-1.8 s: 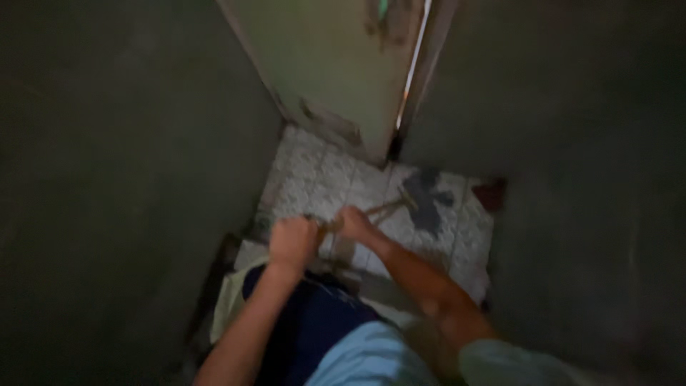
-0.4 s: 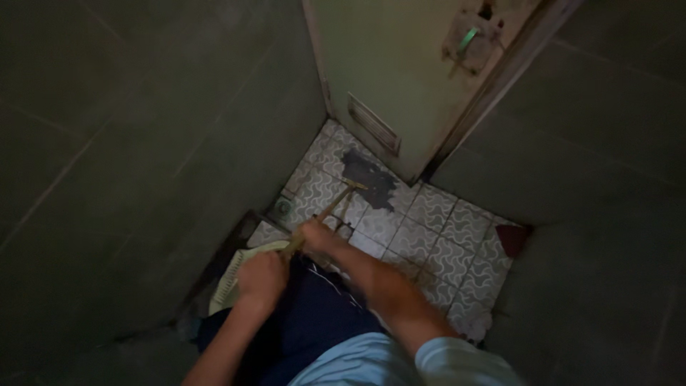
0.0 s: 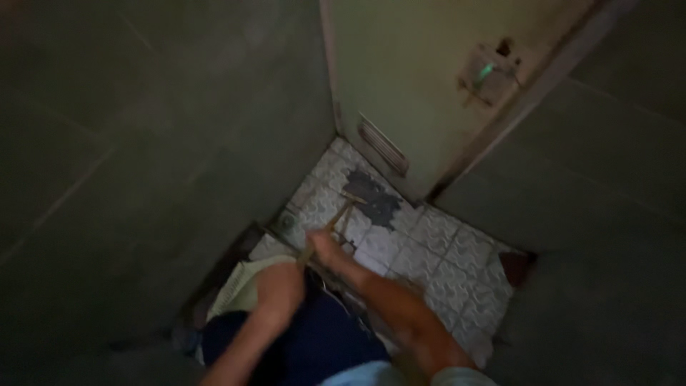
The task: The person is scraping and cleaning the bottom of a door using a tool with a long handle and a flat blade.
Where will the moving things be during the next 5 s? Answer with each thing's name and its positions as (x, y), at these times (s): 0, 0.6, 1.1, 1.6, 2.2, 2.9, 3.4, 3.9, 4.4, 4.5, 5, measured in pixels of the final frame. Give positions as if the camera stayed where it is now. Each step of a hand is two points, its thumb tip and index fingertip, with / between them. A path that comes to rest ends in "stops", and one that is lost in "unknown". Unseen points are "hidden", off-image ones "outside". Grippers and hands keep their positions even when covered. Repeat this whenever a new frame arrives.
wooden-handled mop with grey rag head: (339, 216) (320, 185) (323, 191) (318, 189) (321, 209) (475, 273) (482, 278) (485, 268) (467, 275) (457, 276) (476, 271)
left hand: (299, 273)/(294, 279) (307, 244)/(305, 244) (316, 223)/(312, 230) (310, 222)/(311, 225) (266, 248)/(266, 259) (406, 288)/(402, 282) (399, 272)/(396, 272) (405, 256)/(399, 259) (375, 279)/(368, 279) (352, 276)/(346, 278) (376, 247)/(375, 245)
right hand: (305, 246)/(309, 242) (303, 207)/(302, 211) (311, 229)/(308, 212) (306, 213)/(302, 204) (294, 234)/(291, 231) (413, 275)/(420, 272) (415, 269)/(414, 265) (421, 256)/(421, 259) (407, 273)/(406, 272) (387, 274)/(388, 273) (400, 252)/(403, 251)

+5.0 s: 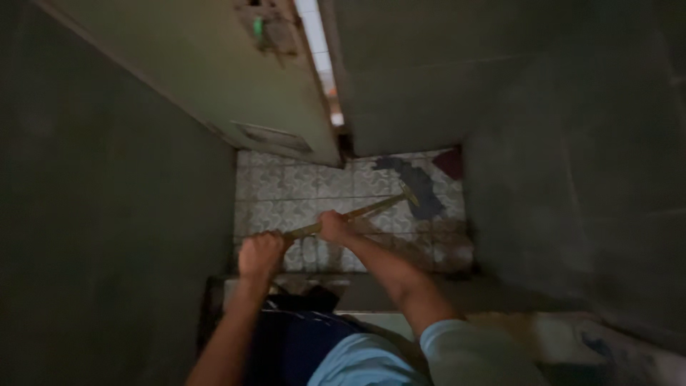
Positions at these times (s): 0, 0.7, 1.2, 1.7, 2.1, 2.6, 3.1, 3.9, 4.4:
wooden-handled mop with grey rag head: (377, 206) (338, 223) (347, 210) (350, 207) (342, 234) (391, 240) (342, 232) (368, 233) (365, 234)
left hand: (273, 246)/(273, 245) (265, 283)/(254, 289) (292, 257)/(284, 260) (282, 255)/(274, 257) (268, 280)/(251, 278) (314, 275)/(301, 276) (278, 282)/(258, 285) (293, 274)/(277, 279) (294, 275)/(278, 278)
right hand: (317, 231)/(321, 228) (297, 258)/(297, 253) (316, 240)/(318, 236) (310, 232)/(314, 224) (296, 261)/(301, 256) (341, 263)/(344, 258) (299, 260)/(303, 256) (326, 252)/(322, 245) (323, 260)/(323, 256)

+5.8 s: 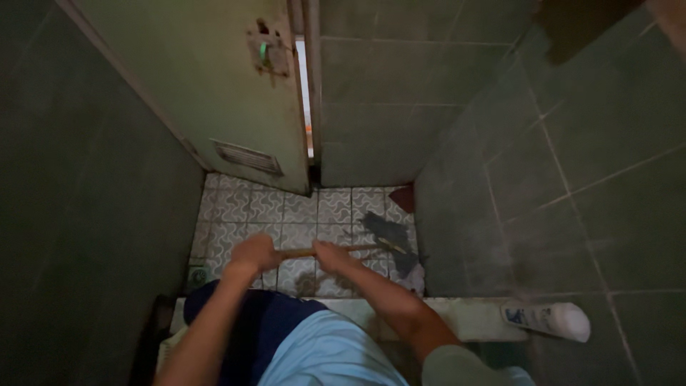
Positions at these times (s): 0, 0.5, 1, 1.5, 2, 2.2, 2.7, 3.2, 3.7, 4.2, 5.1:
wooden-handled mop with grey rag head: (359, 248) (294, 235) (239, 242) (335, 218) (325, 213) (302, 209) (360, 226) (303, 239) (220, 237) (223, 234) (206, 208)
left hand: (285, 256)/(266, 253) (226, 279)/(207, 287) (182, 287)/(161, 297) (294, 251)/(282, 258) (265, 265)/(251, 274) (255, 260)/(240, 267) (298, 249)/(279, 253) (222, 277)/(212, 281) (180, 290)/(173, 298) (178, 293)/(177, 305) (225, 268)/(230, 271)
right hand: (317, 257)/(317, 251) (261, 265)/(255, 262) (221, 272)/(216, 270) (319, 244)/(313, 242) (294, 248)/(286, 245) (282, 245)/(270, 238) (325, 250)/(322, 247) (266, 268)/(264, 265) (209, 278)/(204, 268) (210, 275)/(197, 265) (214, 254)/(204, 251)

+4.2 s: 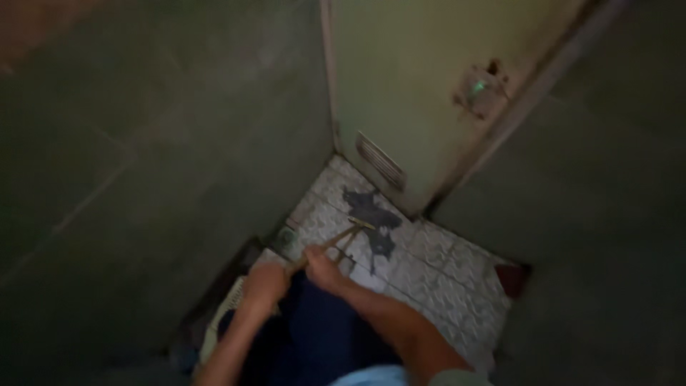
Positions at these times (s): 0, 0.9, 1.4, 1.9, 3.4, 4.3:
wooden-handled mop with grey rag head: (340, 237) (334, 203) (340, 242) (300, 216) (316, 219) (446, 277)
left hand: (285, 273)/(279, 281) (322, 264)/(325, 270) (286, 286)/(281, 299) (282, 270)/(281, 270) (288, 278)/(291, 287) (397, 293)/(389, 301)
right hand: (310, 265)/(304, 250) (320, 247)/(313, 239) (305, 274)/(305, 269) (288, 258)/(286, 251) (302, 262)/(296, 256) (404, 290)/(406, 283)

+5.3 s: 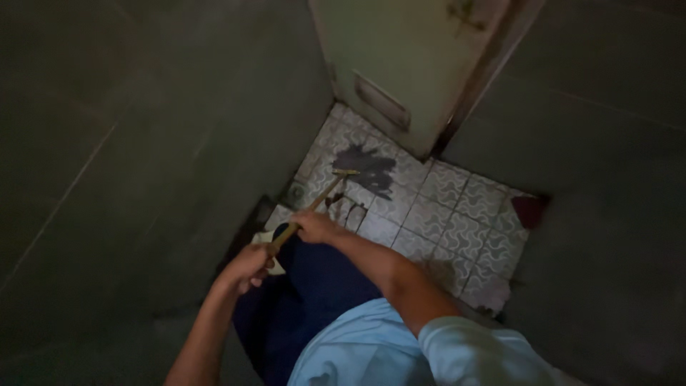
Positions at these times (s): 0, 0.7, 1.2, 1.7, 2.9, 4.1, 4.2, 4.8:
wooden-handled mop with grey rag head: (325, 193) (435, 210) (405, 211) (327, 200) (463, 210) (450, 222) (443, 223) (471, 226)
left hand: (274, 248)/(277, 255) (374, 238)/(366, 248) (331, 242)/(333, 248) (279, 250)/(278, 258) (402, 231)/(406, 237) (378, 239)/(366, 244) (363, 240)/(350, 241) (383, 235)/(372, 233)
right hand: (302, 231)/(292, 224) (390, 235)/(388, 229) (360, 235)/(353, 229) (304, 235)/(296, 227) (427, 229)/(423, 220) (398, 236)/(398, 232) (384, 240)/(386, 236) (407, 234)/(406, 232)

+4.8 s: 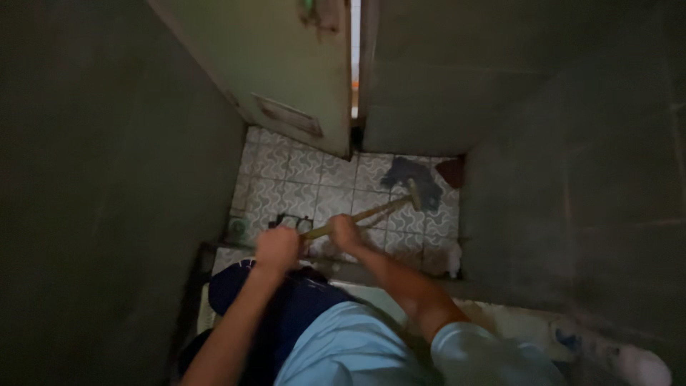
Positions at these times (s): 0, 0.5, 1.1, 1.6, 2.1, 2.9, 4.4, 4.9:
wooden-handled mop with grey rag head: (382, 208) (377, 219) (339, 207) (395, 215) (336, 218) (393, 224) (361, 209) (325, 195)
left hand: (301, 242)/(291, 244) (293, 263)/(279, 264) (268, 241)/(248, 244) (330, 246)/(312, 250) (249, 259)/(228, 269) (308, 248)/(301, 247) (305, 259)/(292, 262) (267, 248)/(251, 257)
right hand: (332, 234)/(331, 232) (318, 253)/(324, 248) (295, 234)/(294, 233) (347, 246)/(350, 241) (279, 257)/(286, 248) (341, 243)/(344, 244) (326, 243)/(327, 240) (297, 234)/(298, 232)

